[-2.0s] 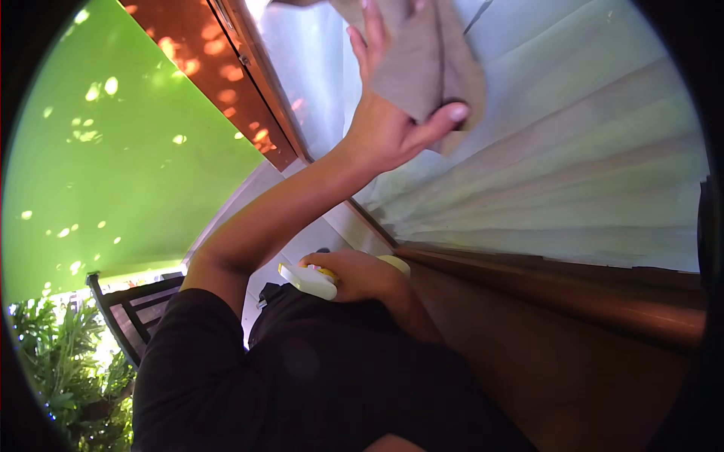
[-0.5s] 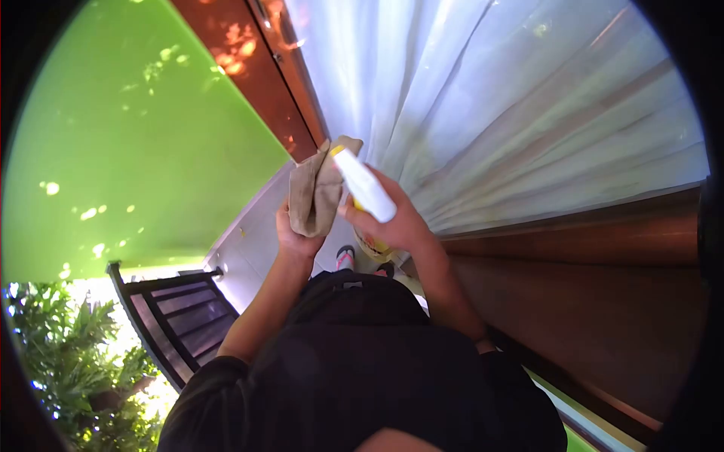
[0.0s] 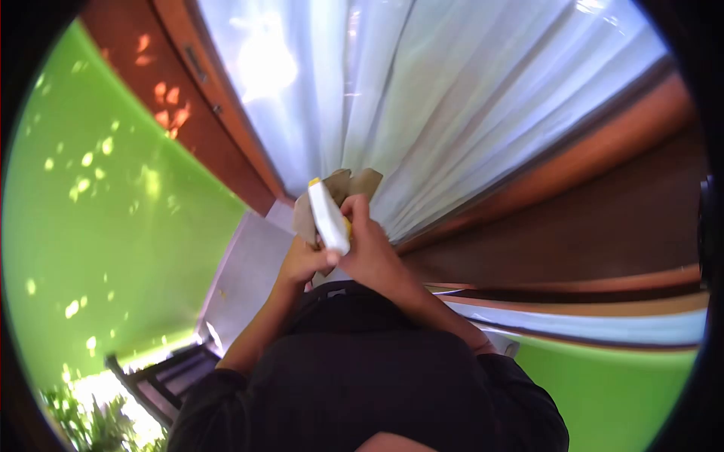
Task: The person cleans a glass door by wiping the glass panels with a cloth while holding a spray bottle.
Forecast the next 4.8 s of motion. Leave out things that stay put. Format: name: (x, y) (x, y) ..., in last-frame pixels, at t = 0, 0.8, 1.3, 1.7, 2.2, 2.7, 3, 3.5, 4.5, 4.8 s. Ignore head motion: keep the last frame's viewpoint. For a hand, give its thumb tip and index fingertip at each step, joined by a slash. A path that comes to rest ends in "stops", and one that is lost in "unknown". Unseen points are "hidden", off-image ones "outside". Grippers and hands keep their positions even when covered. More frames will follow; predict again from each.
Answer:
beige cleaning cloth: (344, 194) (310, 185) (333, 172) (524, 229) (512, 264) (521, 185) (453, 111) (455, 135) (458, 159) (532, 106)
yellow spray bottle with white trigger head: (334, 229) (279, 221) (295, 215) (327, 211) (359, 223) (305, 195) (278, 187) (272, 193) (263, 201) (252, 210)
left hand: (339, 257)/(337, 210) (258, 211)/(275, 178) (295, 178)/(306, 185) (341, 187)/(360, 160) (376, 249)/(396, 194) (321, 219)/(339, 164) (296, 202)/(306, 154) (290, 201)/(298, 161) (275, 207)/(280, 174) (263, 208)/(264, 182)
right hand: (321, 243)/(345, 212) (307, 208)/(295, 205) (351, 201)/(341, 191) (540, 249)/(534, 229) (557, 287)/(547, 274) (540, 194)/(557, 178) (483, 98)/(531, 95) (473, 122)/(512, 110) (425, 157)/(455, 144) (517, 76)/(578, 102)

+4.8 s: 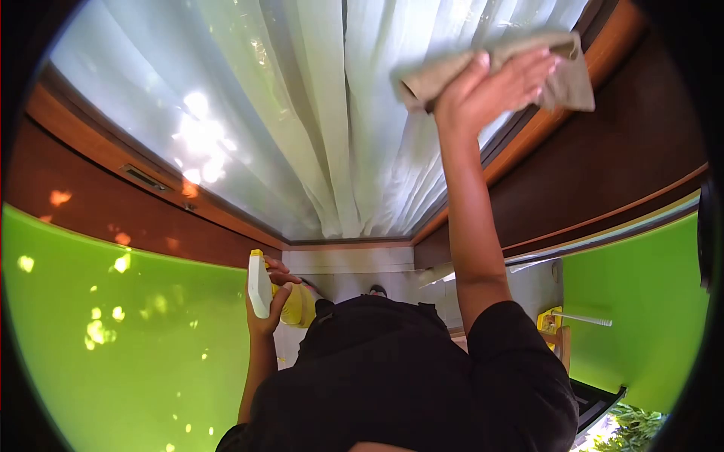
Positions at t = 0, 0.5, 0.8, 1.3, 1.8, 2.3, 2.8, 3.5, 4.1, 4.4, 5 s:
beige cleaning cloth: (500, 70) (432, 143) (510, 46) (381, 123) (514, 34) (491, 84) (494, 60) (459, 71) outside (490, 2) outside
yellow spray bottle with white trigger head: (279, 296) (283, 284) (281, 288) (288, 280) (287, 292) (291, 300) (275, 317) (276, 318) (277, 325) (275, 318) (282, 315)
left hand: (288, 288)/(275, 264) (292, 273)/(279, 248) (290, 273)/(270, 240) (299, 265)/(280, 231) (296, 277)/(285, 256) (297, 287)/(286, 274) (285, 315)/(272, 304) (283, 311)/(269, 304) (286, 321)/(272, 317) (278, 310)/(263, 304) (288, 298)/(273, 291)
right hand: (473, 45)/(541, 44) (419, 165)/(415, 137) (483, 29)/(551, 13) (379, 156)/(363, 130) (482, 13)/outside (449, 87)/(502, 56) (455, 62)/(513, 32) (432, 90)/(445, 40) (324, 16)/outside (455, 17)/outside (377, 19)/outside

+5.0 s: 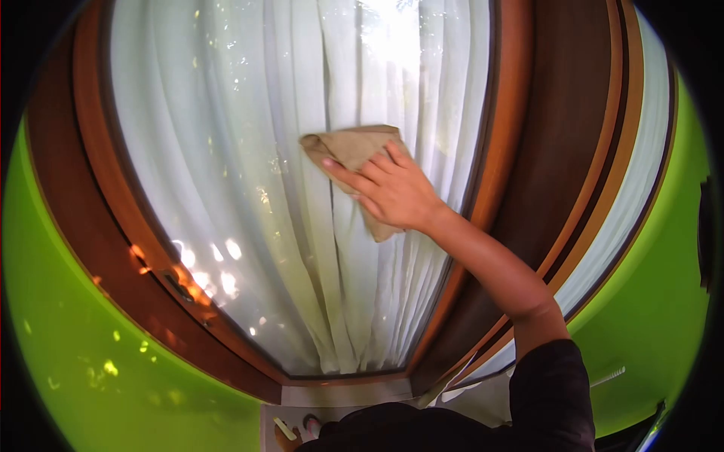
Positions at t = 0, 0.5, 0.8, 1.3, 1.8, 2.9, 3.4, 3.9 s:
beige cleaning cloth: (360, 160) (381, 14) (252, 107) (283, 10) (200, 91) (160, 98) (175, 228) (217, 97)
yellow spray bottle with white trigger head: (286, 431) (262, 442) (262, 442) (255, 445) outside outside outside outside
left hand: (293, 416)/(278, 409) (271, 415)/(256, 408) (268, 422)/(254, 414) (265, 443)/(247, 436) outside outside (260, 448)/(246, 446) outside
right hand: (361, 201)/(332, 163) outside (266, 140)/(220, 110) outside (205, 90)/(167, 70) (129, 59)/(135, 19) (178, 242)/(152, 225) (197, 39)/(195, 3)

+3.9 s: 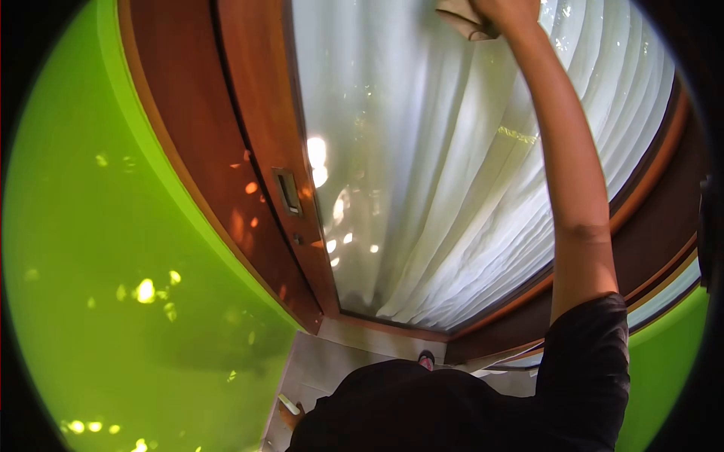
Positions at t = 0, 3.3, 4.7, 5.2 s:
beige cleaning cloth: (469, 16) hidden (591, 176) (605, 200)
yellow spray bottle with white trigger head: (290, 407) hidden (294, 389) (315, 370)

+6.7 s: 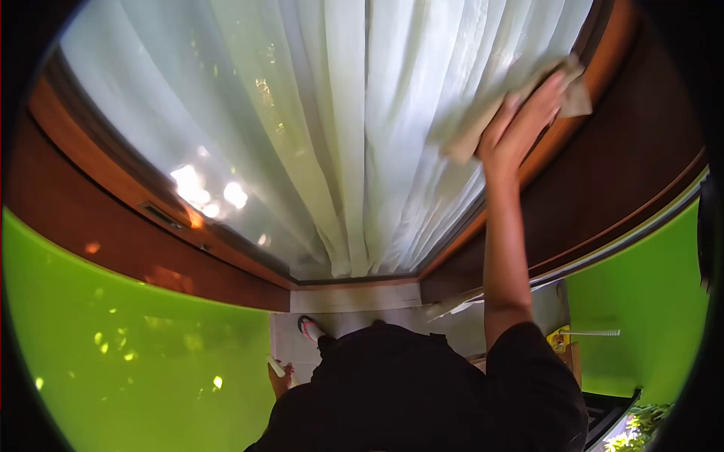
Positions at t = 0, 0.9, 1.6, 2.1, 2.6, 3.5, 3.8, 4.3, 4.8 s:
beige cleaning cloth: (515, 107) (392, 68) (395, 165) (370, 111) (392, 166) (491, 162) (469, 194) (520, 116) (565, 4)
yellow spray bottle with white trigger head: (278, 370) (288, 378) (290, 381) (291, 376) (287, 375) (281, 358) (284, 354) hidden hidden
left hand: (288, 363)/(277, 359) (295, 369)/(284, 367) (294, 371)/(283, 369) (299, 369)/(287, 366) (296, 368)/(284, 366) (290, 353)/(279, 348) (294, 350)/(282, 343) (298, 274)/(281, 259) (302, 268)/(285, 256)
right hand: (494, 98)/(538, 75) (372, 97)/(337, 46) (379, 178)/(361, 143) (356, 134)/(325, 97) (375, 178)/(352, 152) (471, 158)/(509, 140) (449, 194)/(480, 177) (489, 117)/(527, 86) unknown

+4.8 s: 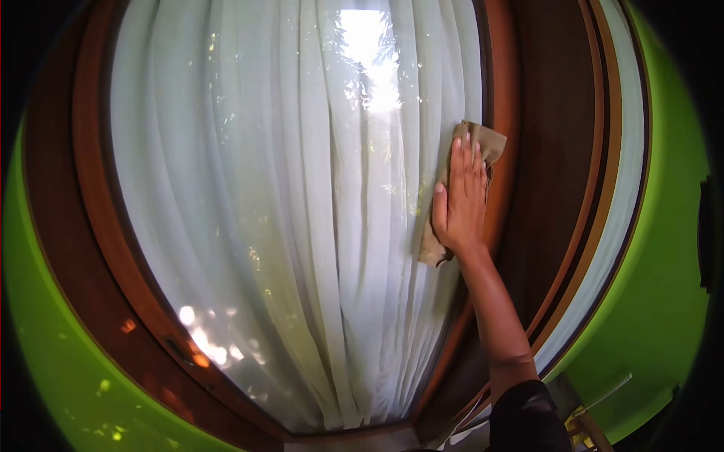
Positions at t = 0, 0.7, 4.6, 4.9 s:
beige cleaning cloth: (462, 186) (429, 119) hidden (208, 309)
left hand: (297, 416)/(281, 405) (272, 429)/(259, 421) unknown
right hand: (445, 186)/(460, 140) (420, 82)/(456, 56) unknown

